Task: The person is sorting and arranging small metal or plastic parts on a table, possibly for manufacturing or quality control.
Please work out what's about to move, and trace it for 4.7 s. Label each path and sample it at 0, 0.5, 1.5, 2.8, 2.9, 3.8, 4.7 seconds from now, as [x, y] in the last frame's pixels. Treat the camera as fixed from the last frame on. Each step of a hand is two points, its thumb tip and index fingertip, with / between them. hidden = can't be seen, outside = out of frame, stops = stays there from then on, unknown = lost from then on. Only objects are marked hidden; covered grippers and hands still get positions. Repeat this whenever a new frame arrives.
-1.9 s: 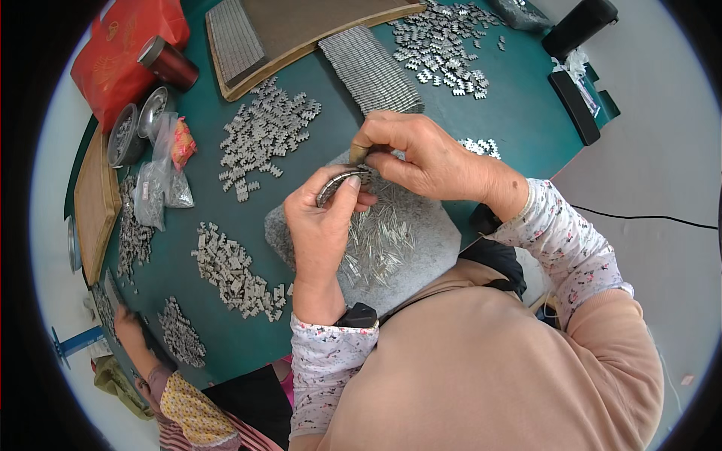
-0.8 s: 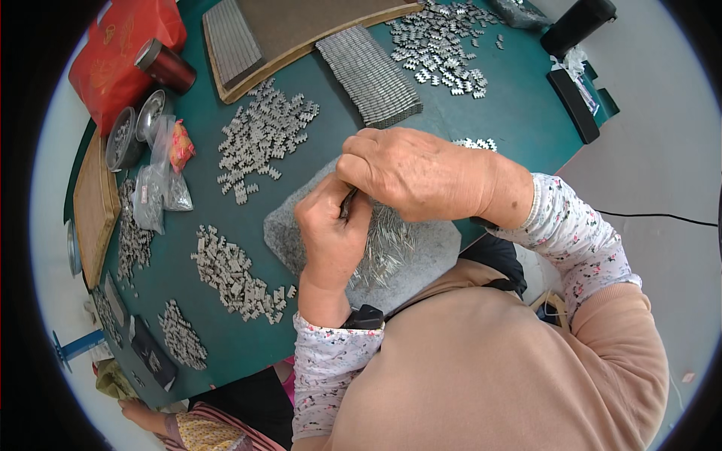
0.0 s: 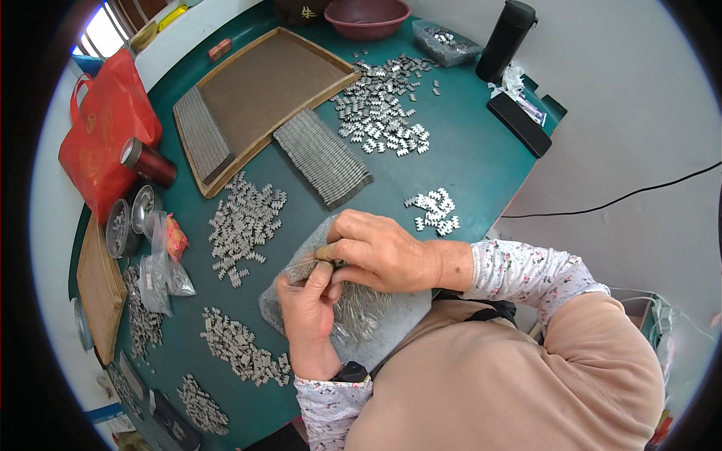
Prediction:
long metal link watch band: [307, 266] [293, 267] [296, 261] [307, 259] [290, 264] [310, 260] [318, 262]
left hand: [321, 260]/[327, 256] [310, 257]/[313, 256] [313, 254]/[314, 246] [330, 256]/[332, 251] [307, 256]/[310, 251] [330, 256]/[333, 252] [339, 259]/[342, 252]
right hand: [339, 277]/[328, 254] [404, 157]/[405, 154] [382, 234]/[378, 226] [349, 248]/[344, 241] [357, 236]/[351, 228] [353, 243]/[345, 238] [353, 246]/[340, 236]

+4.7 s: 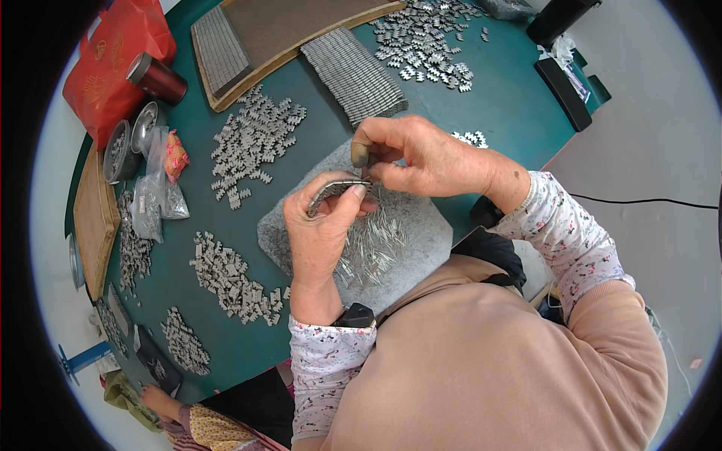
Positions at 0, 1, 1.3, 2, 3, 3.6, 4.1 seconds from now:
long metal link watch band: [334, 186] [321, 189] [311, 193] [312, 190] [306, 188] [323, 187] [322, 183]
left hand: [359, 186]/[363, 179] [349, 187]/[354, 181] [340, 184]/[343, 175] [340, 177]/[345, 175] [334, 175]/[335, 172] [354, 183]/[356, 177] [354, 182]/[356, 175]
right hand: [377, 173]/[364, 160] [363, 211]/[355, 176] [357, 198]/[351, 175] [455, 143]/[451, 136] [413, 184]/[412, 176] [385, 180]/[382, 166] [375, 180]/[372, 167]

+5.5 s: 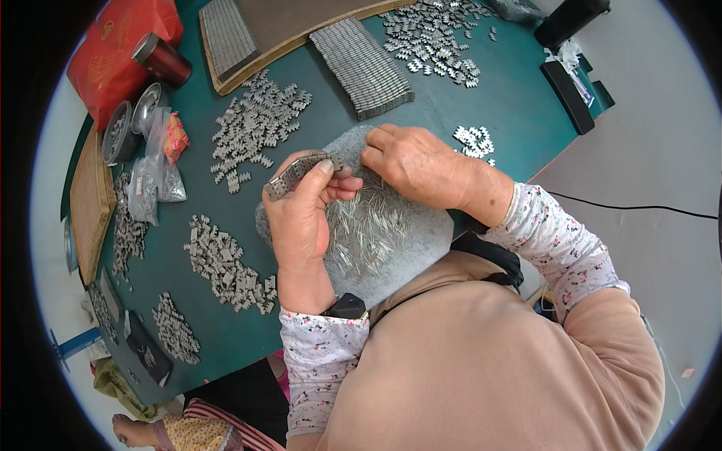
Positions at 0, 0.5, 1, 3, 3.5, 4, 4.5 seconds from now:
long metal link watch band: [298, 170] [299, 170] [306, 172] [340, 172] [345, 173] [349, 184] [353, 177]
left hand: [326, 161]/[330, 156] [329, 161]/[332, 159] [337, 165]/[342, 162] [364, 177]/[369, 173] unknown
right hand: [387, 172]/[383, 163] [409, 163]/[407, 157] [393, 160]/[392, 151] [389, 162]/[374, 144] [392, 163]/[375, 147] [384, 195]/[380, 174] [387, 172]/[381, 155]

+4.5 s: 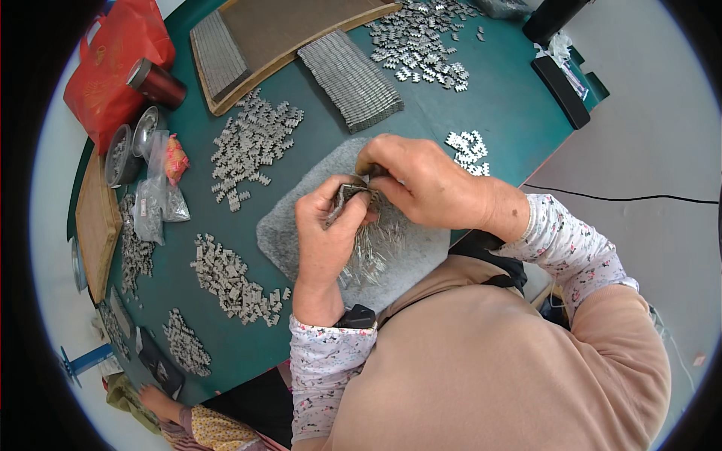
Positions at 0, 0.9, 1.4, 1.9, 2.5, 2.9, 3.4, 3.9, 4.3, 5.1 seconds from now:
long metal link watch band: [344, 193] [316, 195] [323, 190] [378, 138] [378, 123] [373, 126] stops
short metal link watch band section: hidden hidden hidden hidden hidden hidden hidden hidden [288, 209] [224, 215]
left hand: [366, 194]/[368, 192] [350, 181]/[354, 177] [350, 180]/[354, 176] [356, 153]/[352, 152] [349, 139]/[331, 141] [332, 141]/[319, 141] [228, 272]/[225, 266] [245, 269]/[242, 263] [291, 214]/[285, 209] [223, 219]/[219, 209]
right hand: [379, 185]/[371, 169] [371, 202]/[366, 178] [373, 188]/[369, 172] [410, 130]/[409, 122] [402, 112]/[411, 97] [398, 113]/[411, 95] [384, 194]/[384, 176] [371, 205]/[368, 187] [316, 219]/[307, 202] [253, 192]/[242, 177]

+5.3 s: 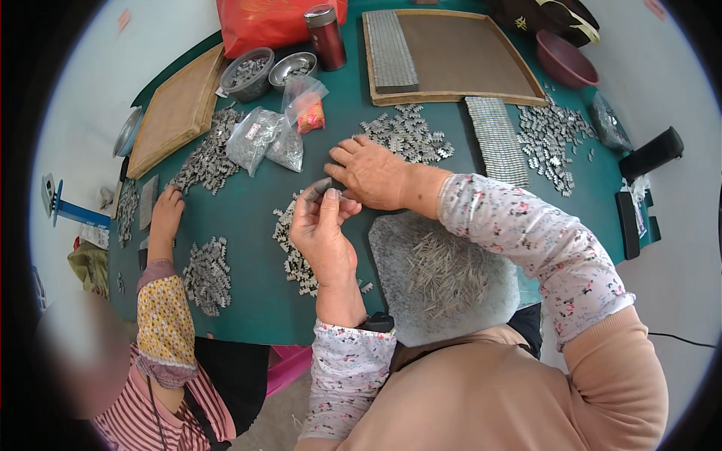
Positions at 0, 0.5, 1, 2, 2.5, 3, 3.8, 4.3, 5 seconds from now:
short metal link watch band section: [334, 191] [324, 190] [334, 185] [385, 195] [357, 191] [374, 192] [395, 200] [400, 203] [372, 192]
left hand: [332, 191]/[331, 180] [327, 189]/[323, 178] [336, 185]/[341, 180] [386, 197]/[391, 196] [352, 191]/[357, 189] [371, 193]/[379, 190] [400, 202]/[403, 199] [404, 207]/[408, 204] [374, 193]/[380, 192]
right hand: [350, 188]/[337, 168] [407, 187]/[398, 181] [380, 184]/[376, 177] [403, 197]/[400, 188] [391, 191]/[393, 180] [443, 211]/[441, 207] [421, 201]/[422, 192] [420, 206]/[420, 198] [432, 189]/[430, 180]

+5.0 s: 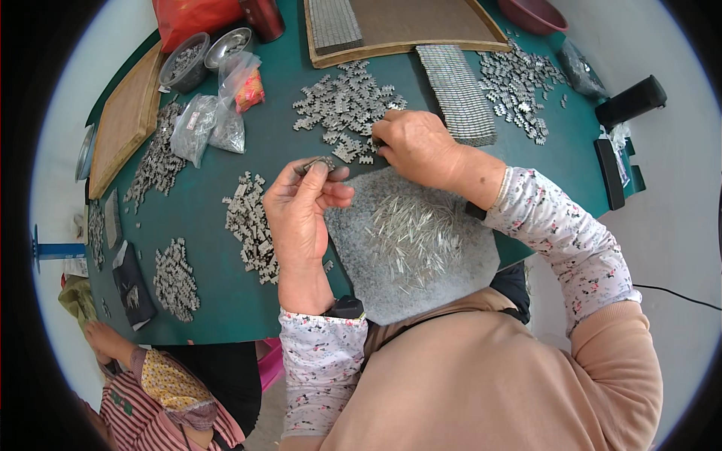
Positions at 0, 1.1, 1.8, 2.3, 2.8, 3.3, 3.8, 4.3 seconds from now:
short metal link watch band section: [317, 162] [318, 165] [319, 162] [369, 167] [399, 174] [371, 169] [376, 171] [397, 178]
left hand: [318, 164]/[327, 161] [319, 164]/[330, 162] [319, 163]/[327, 157] [375, 169]/[377, 169] [404, 179]/[406, 179] [378, 170]/[384, 169] [384, 172]/[389, 169] [403, 182]/[409, 178]
right hand: [387, 150]/[384, 140] [393, 150]/[388, 141] [384, 161]/[375, 152] [419, 172]/[422, 158] [427, 180]/[426, 167] [436, 189]/[435, 180] [427, 204]/[426, 194] [441, 180]/[436, 165]

